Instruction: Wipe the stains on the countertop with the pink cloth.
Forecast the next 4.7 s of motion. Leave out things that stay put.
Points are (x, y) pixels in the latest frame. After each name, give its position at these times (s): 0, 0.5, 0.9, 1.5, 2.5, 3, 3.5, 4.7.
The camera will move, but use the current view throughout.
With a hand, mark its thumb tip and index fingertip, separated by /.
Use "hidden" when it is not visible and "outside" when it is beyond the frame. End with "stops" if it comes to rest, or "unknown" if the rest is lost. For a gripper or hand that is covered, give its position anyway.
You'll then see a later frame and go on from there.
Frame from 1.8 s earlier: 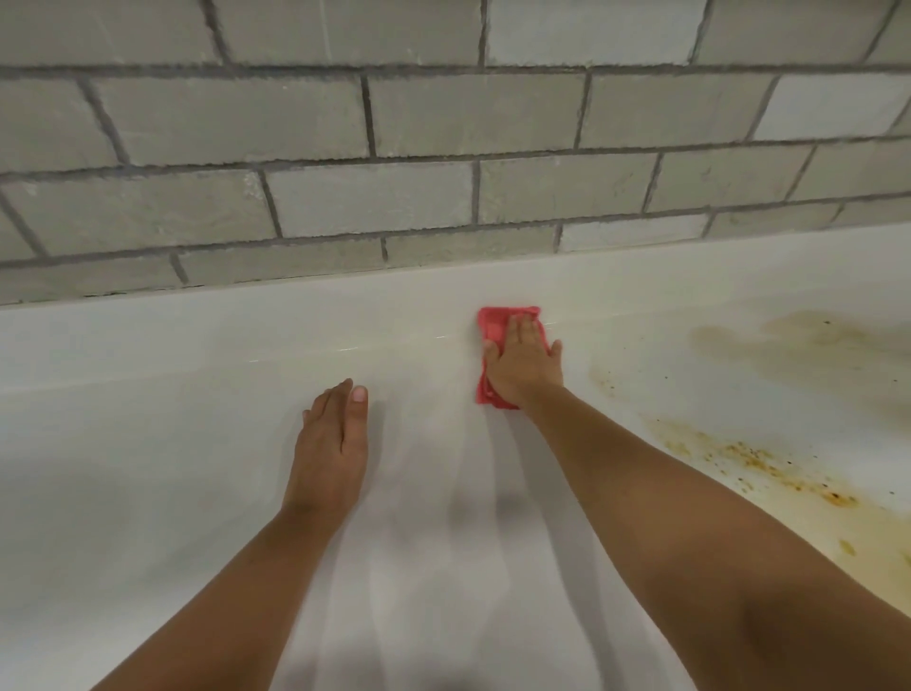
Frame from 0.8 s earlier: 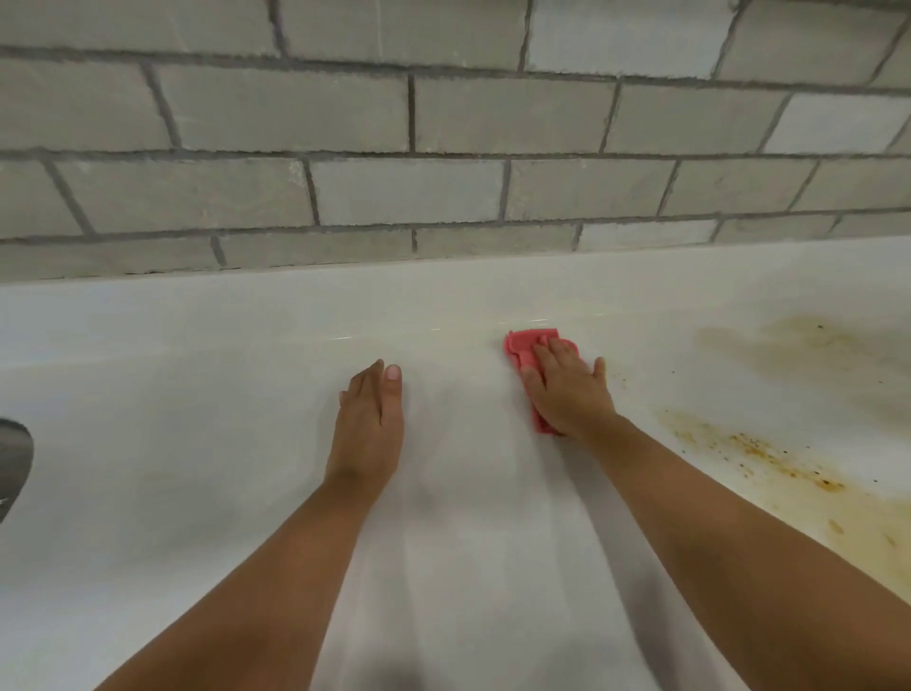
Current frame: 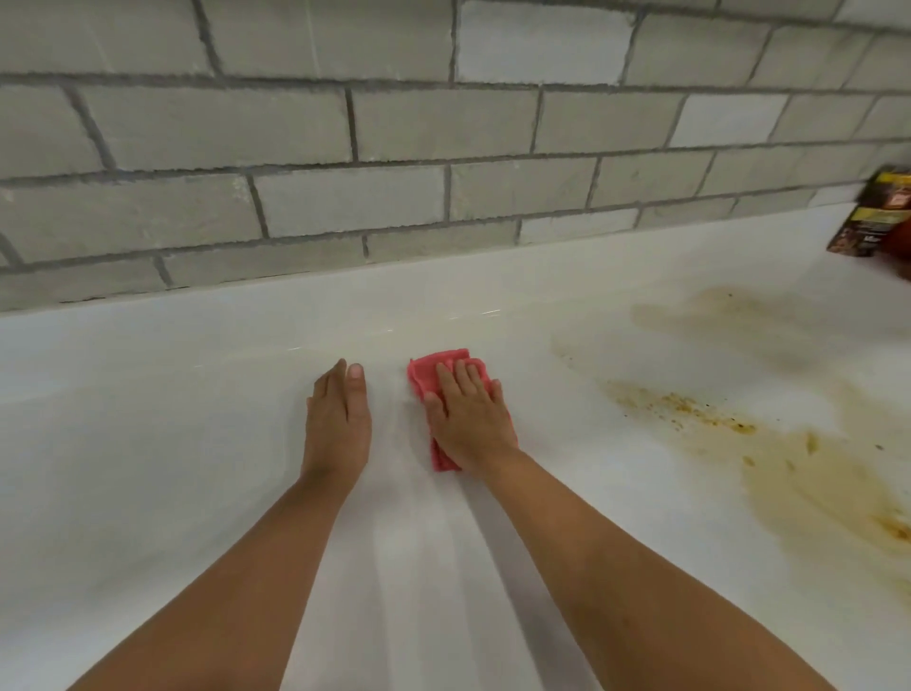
pink cloth: (455, 405) (458, 404) (435, 356) (496, 428) (493, 478) outside (730, 610) (681, 530)
left hand: (351, 368)/(343, 362) (478, 390)/(442, 358) (449, 344)/(433, 324) (513, 414)/(507, 376) (531, 480)/(509, 425) outside/(693, 601) (785, 613)/(751, 535) (726, 525)/(673, 471)
right hand: (431, 389)/(441, 359) (553, 448)/(550, 400) (552, 446)/(546, 401) (552, 453)/(552, 406) (710, 567)/(705, 495) (862, 571)/(867, 526) outside outside

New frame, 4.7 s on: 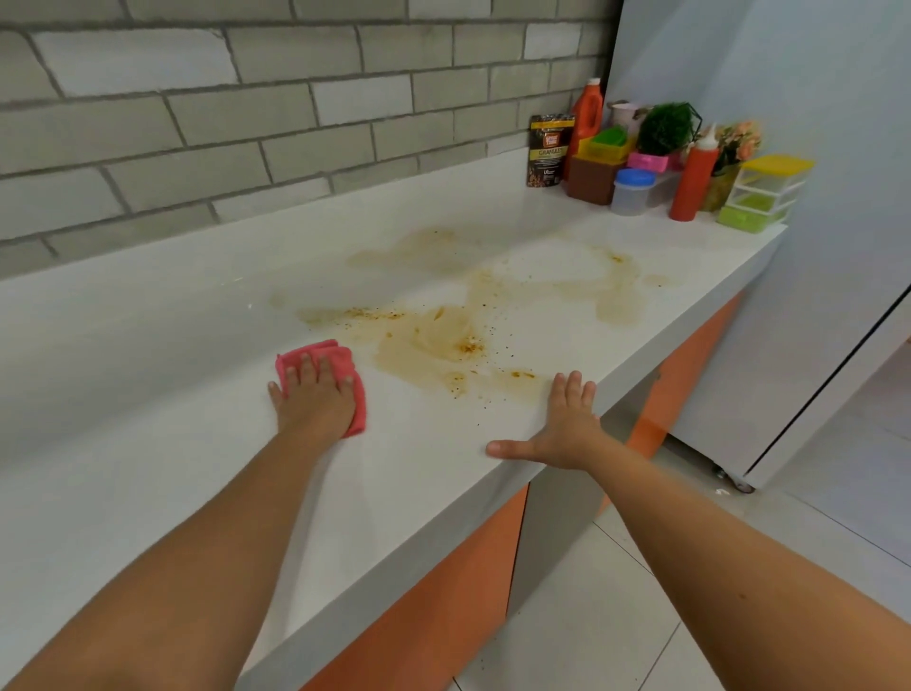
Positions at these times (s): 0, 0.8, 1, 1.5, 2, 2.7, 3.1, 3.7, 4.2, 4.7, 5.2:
pink cloth: (322, 388) (384, 394) (470, 431) (492, 413) (489, 383) (521, 423) (547, 407) (518, 401) (468, 407) (453, 399) (439, 390)
left hand: (341, 373)/(318, 353) (404, 377)/(380, 355) (491, 415)/(474, 378) (512, 400)/(502, 367) (502, 369)/(494, 343) (532, 408)/(537, 372) (565, 392)/(556, 357) (338, 334)/(327, 326) (323, 342)/(305, 335) stops
right hand: (487, 452)/(562, 372) (547, 386)/(583, 366) (541, 385)/(583, 363) (553, 372)/(583, 364) (562, 364)/(573, 361) (573, 355)/(586, 358) (577, 356)/(576, 352) (493, 378)/(523, 352) (438, 392)/(451, 361) (431, 382)/(430, 356) (405, 377)/(423, 341)

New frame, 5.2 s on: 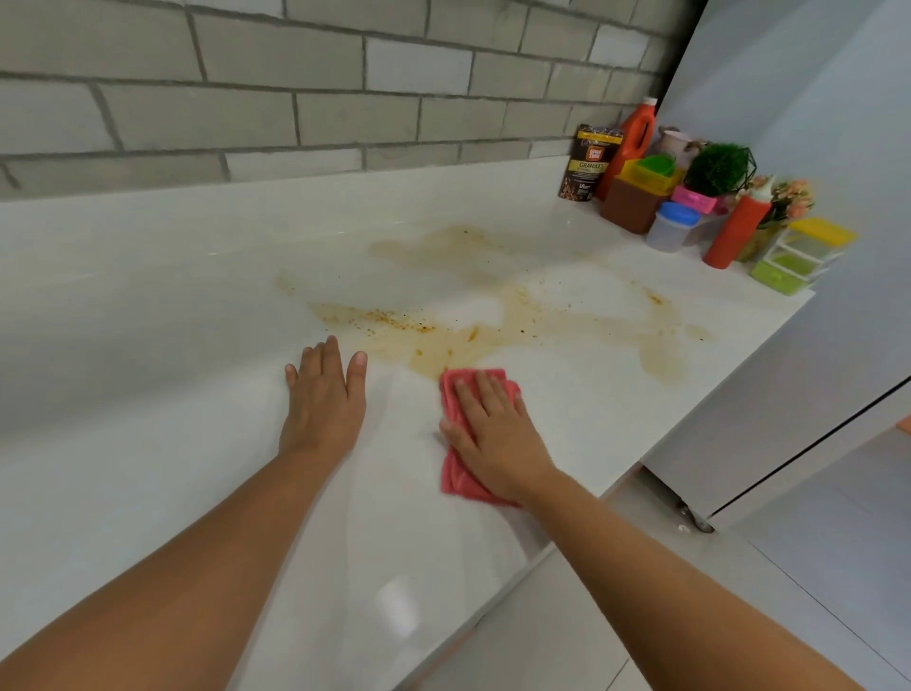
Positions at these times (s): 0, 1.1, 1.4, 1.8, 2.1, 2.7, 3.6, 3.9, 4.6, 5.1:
pink cloth: (480, 433) (434, 442) (586, 449) (477, 550) (512, 418) (473, 391) (416, 444) (420, 350) (380, 326) (370, 346)
left hand: (357, 355)/(329, 336) (331, 346)/(307, 333) (307, 340)/(305, 322) (288, 390)/(277, 376) (296, 387)/(282, 372) (295, 387)/(285, 368) (248, 370)/(257, 360) (215, 293)/(213, 294) (245, 308)/(233, 302) (247, 307)/(235, 304)
right hand: (446, 415)/(463, 370) (416, 420)/(406, 385) (558, 420)/(543, 388) (450, 557)/(413, 486) (480, 400)/(491, 363) (439, 370)/(447, 341) (382, 436)/(373, 388) (382, 333)/(410, 302) (346, 310)/(370, 283) (331, 327)/(362, 297)

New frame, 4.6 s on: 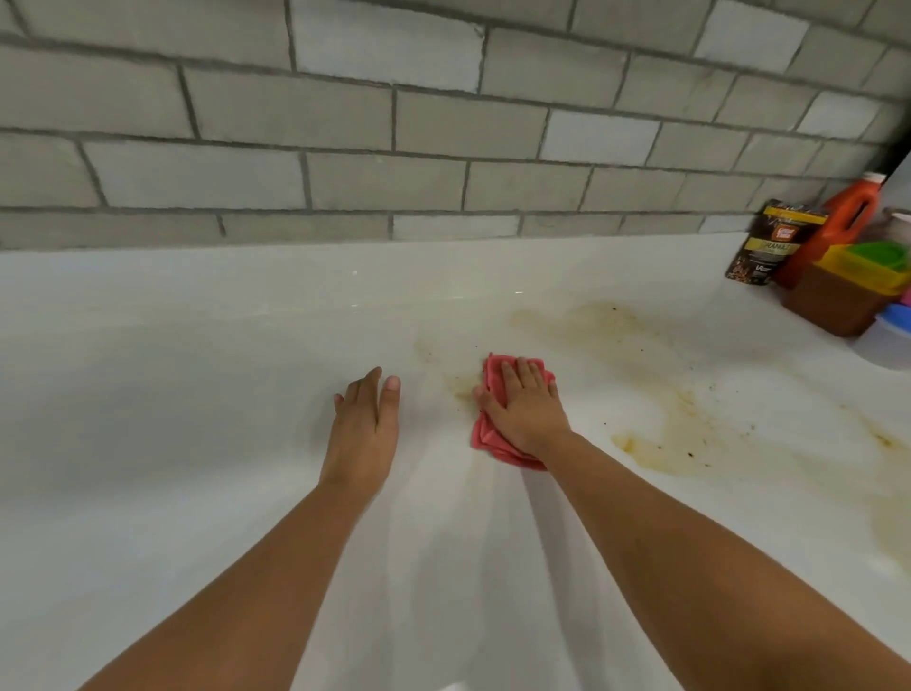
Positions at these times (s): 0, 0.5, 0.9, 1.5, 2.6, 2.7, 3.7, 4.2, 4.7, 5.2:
pink cloth: (514, 410) (503, 435) (488, 430) (483, 382) (505, 404) (489, 407) outside outside (570, 662) (558, 483)
left hand: (388, 379)/(374, 365) (390, 378)/(376, 366) (387, 378)/(373, 365) (385, 375)/(373, 362) (379, 372)/(370, 361) (377, 370)/(368, 362) (459, 584)/(445, 520) outside/(386, 645) (220, 666)/(279, 584) (267, 423)/(295, 406)
right hand: (482, 388)/(508, 359) (466, 409)/(501, 376) (449, 413)/(470, 380) (455, 361)/(474, 337) (470, 379)/(490, 354) (456, 388)/(465, 360) outside/(616, 639) outside (515, 652)/(536, 556) (534, 448)/(531, 417)

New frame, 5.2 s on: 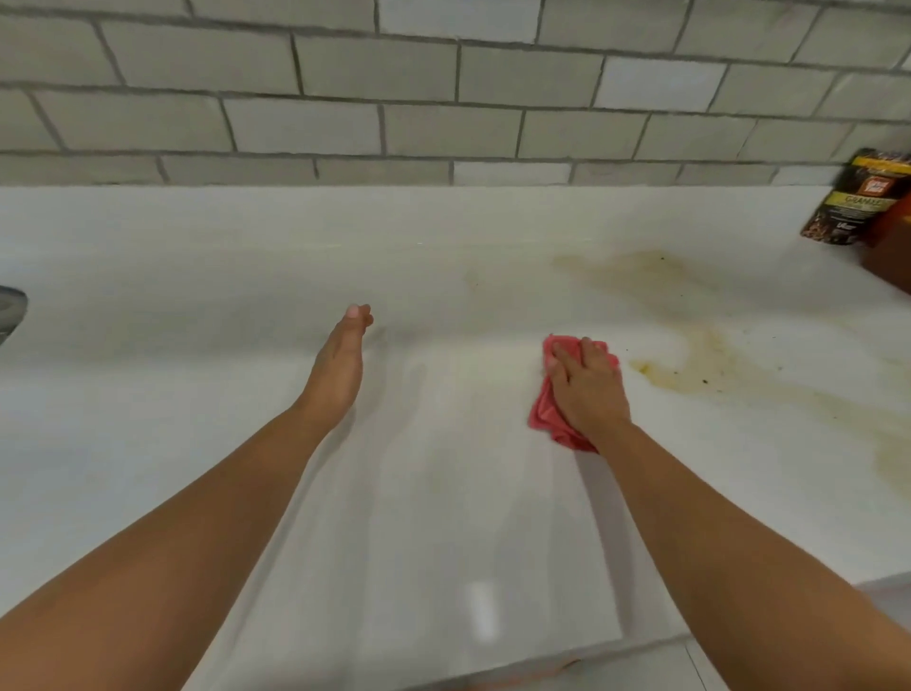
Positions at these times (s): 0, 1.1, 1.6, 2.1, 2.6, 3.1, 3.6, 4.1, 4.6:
pink cloth: (575, 392) (489, 356) (479, 305) (526, 270) (534, 290) (452, 278) (478, 275) (518, 299) (459, 324)
left hand: (347, 305)/(367, 304) (402, 249)/(402, 253) (409, 258)/(403, 254) (409, 258)/(404, 252) (408, 258)/(403, 253) (409, 257)/(400, 248) (405, 255)/(397, 248) (401, 253)/(395, 248) (390, 251)/(394, 247)
right hand: (556, 359)/(558, 338) (465, 334)/(461, 318) (456, 286)/(459, 270) (506, 246)/(529, 239) (514, 270)/(513, 259) (434, 260)/(430, 252) (460, 255)/(463, 244) (491, 276)/(495, 263) (438, 314)/(421, 297)

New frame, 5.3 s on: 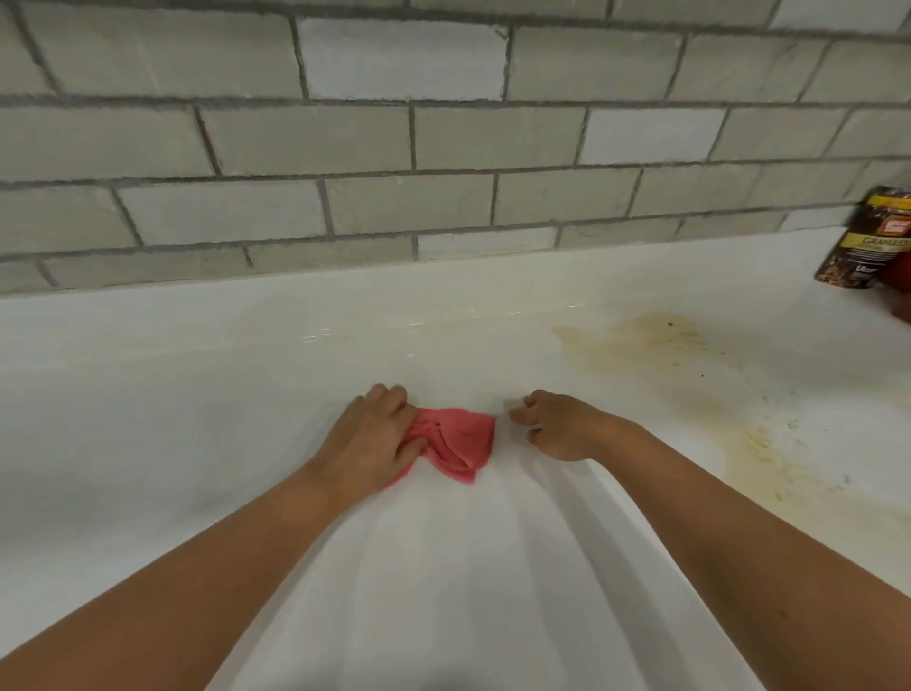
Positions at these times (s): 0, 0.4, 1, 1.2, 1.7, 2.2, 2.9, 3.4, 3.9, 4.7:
pink cloth: (438, 443) (385, 361) (476, 600) (433, 501) outside outside outside (618, 468) (622, 463) (792, 615)
left hand: (425, 439)/(406, 431) (397, 351)/(404, 325) (480, 595)/(496, 506) (443, 489)/(444, 440) outside/(553, 640) outside outside/(675, 615) (654, 467)/(630, 436) (660, 454)/(613, 412) (834, 599)/(815, 536)
right hand: (528, 429)/(508, 406) (519, 427)/(512, 412) (562, 455)/(551, 431) (639, 548)/(622, 508) outside/(791, 643) outside outside outside/(889, 611) outside/(893, 608) outside

